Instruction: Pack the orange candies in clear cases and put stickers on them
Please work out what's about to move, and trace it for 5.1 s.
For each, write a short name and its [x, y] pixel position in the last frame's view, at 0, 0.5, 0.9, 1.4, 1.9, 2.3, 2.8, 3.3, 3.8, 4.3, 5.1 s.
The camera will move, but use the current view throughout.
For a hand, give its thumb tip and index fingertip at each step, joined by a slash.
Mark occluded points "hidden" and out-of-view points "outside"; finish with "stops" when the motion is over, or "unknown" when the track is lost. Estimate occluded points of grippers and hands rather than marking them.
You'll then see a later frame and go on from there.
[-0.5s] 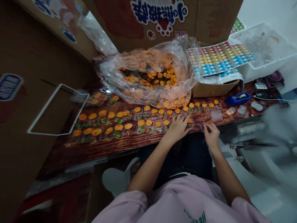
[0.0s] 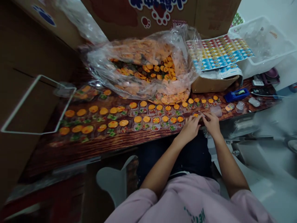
clear case with orange candy: [196, 116] [197, 116] [198, 118] [197, 119] [200, 117] [203, 111] stops
clear case with orange candy: [181, 121] [181, 121] [181, 121] [181, 121] [181, 121] [181, 121] [181, 121] [186, 119] [188, 119] stops
clear plastic lid: hidden hidden hidden hidden hidden [214, 141] [182, 139] [199, 121] [204, 118] [196, 119] [192, 118]
left hand: [199, 124]/[201, 115] [194, 119]/[198, 110] [196, 120]/[201, 113] [196, 129]/[199, 118] [201, 129]/[201, 116] [210, 146]/[208, 128] [181, 139]/[182, 134] [195, 134]/[193, 123] [198, 130]/[194, 120] [191, 123]/[187, 116] [190, 124]/[189, 116]
right hand: [203, 116]/[201, 113] [200, 121]/[200, 119] [200, 123]/[200, 120] [200, 129]/[200, 122] [204, 127]/[203, 123] [227, 130]/[224, 136] [188, 143]/[184, 137] [201, 125]/[201, 120] [205, 121]/[206, 117] [196, 121]/[195, 117] [194, 122]/[193, 116]

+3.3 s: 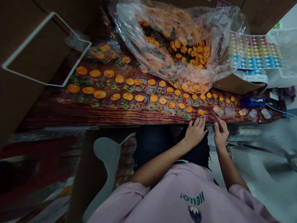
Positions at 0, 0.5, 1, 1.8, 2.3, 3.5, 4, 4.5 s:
clear case with orange candy: [201, 113] [202, 114] [204, 113] [205, 113] [203, 115] [212, 114] [215, 112] [215, 112]
clear plastic lid: [215, 119] [220, 117] [213, 115] [208, 113] [204, 115] [212, 114] [215, 113] [215, 113]
left hand: [207, 130]/[206, 119] [210, 126]/[208, 116] [205, 118]/[202, 110] [204, 119]/[205, 111] [203, 118]/[203, 111] [218, 133]/[217, 116] [198, 130]/[193, 117] [198, 133]/[194, 119]
right hand: [216, 123]/[216, 118] [221, 120]/[221, 116] [212, 118]/[211, 113] [209, 118]/[209, 112] [205, 120]/[204, 115] [228, 118]/[230, 112] [219, 123]/[222, 119] [201, 114]/[201, 108]

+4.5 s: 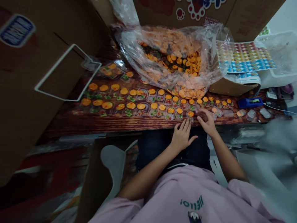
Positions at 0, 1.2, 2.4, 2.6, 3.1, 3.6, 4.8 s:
clear case with orange candy: [190, 116] [197, 120] [199, 123] [199, 122] [210, 116] stops
clear case with orange candy: [179, 113] [179, 113] [179, 113] [179, 113] [185, 116] [188, 120] [187, 121]
left hand: [196, 135]/[192, 122] [190, 123]/[195, 116] [198, 129]/[198, 119] [195, 128]/[196, 119] [191, 132]/[191, 124] [189, 126]/[186, 118] [189, 131]/[188, 119]
right hand: [197, 117]/[198, 111] [201, 124]/[201, 119] [199, 126]/[198, 121] [204, 121]/[202, 120] [228, 116]/[227, 114] [221, 120]/[224, 119] [192, 129]/[187, 120]

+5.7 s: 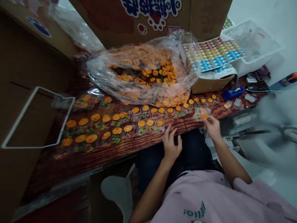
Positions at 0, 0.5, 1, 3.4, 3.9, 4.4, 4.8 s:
clear case with orange candy: [160, 126] [167, 125] [172, 125] hidden hidden [182, 125] [180, 127]
clear plastic lid: hidden hidden hidden hidden hidden [59, 92] [201, 88]
left hand: [178, 135]/[176, 128] [176, 137]/[171, 128] [174, 131]/[172, 129] unknown
right hand: [203, 118]/[203, 119] [217, 114]/[217, 113] [232, 104]/[235, 103] [81, 92]/[82, 86] [57, 118]/[60, 107] [37, 97]/[57, 97] [197, 85]/[199, 86]

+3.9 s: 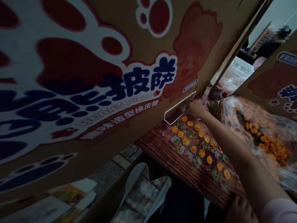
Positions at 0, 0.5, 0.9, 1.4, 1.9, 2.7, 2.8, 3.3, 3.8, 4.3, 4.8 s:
clear case with orange candy: hidden [255, 216] [258, 222] [258, 221] outside [257, 220] [258, 220] [256, 218] [254, 212] outside outside
clear plastic lid: hidden [208, 110] outside outside outside [257, 219] [258, 219] [255, 217] [254, 211] outside outside
right hand: [183, 113]/[188, 108] [204, 109]/[204, 112] outside outside outside outside outside outside/[254, 217] outside/[252, 209] outside outside

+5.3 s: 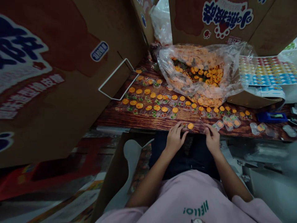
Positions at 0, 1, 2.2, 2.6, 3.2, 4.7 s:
clear case with orange candy: [188, 126] [189, 128] [206, 128] stops
clear case with orange candy: [174, 113] [174, 113] [181, 118] [183, 123] [184, 125] [186, 125]
left hand: [187, 132]/[185, 126] [186, 136]/[188, 124] [182, 128]/[182, 122] [184, 125]/[180, 121] [184, 126]/[182, 121] [186, 135]/[185, 123]
right hand: [207, 128]/[203, 126] [188, 140]/[189, 128] [241, 121]/[239, 122] [238, 108]/[243, 111] [242, 112]/[246, 111] [186, 131]/[182, 125]

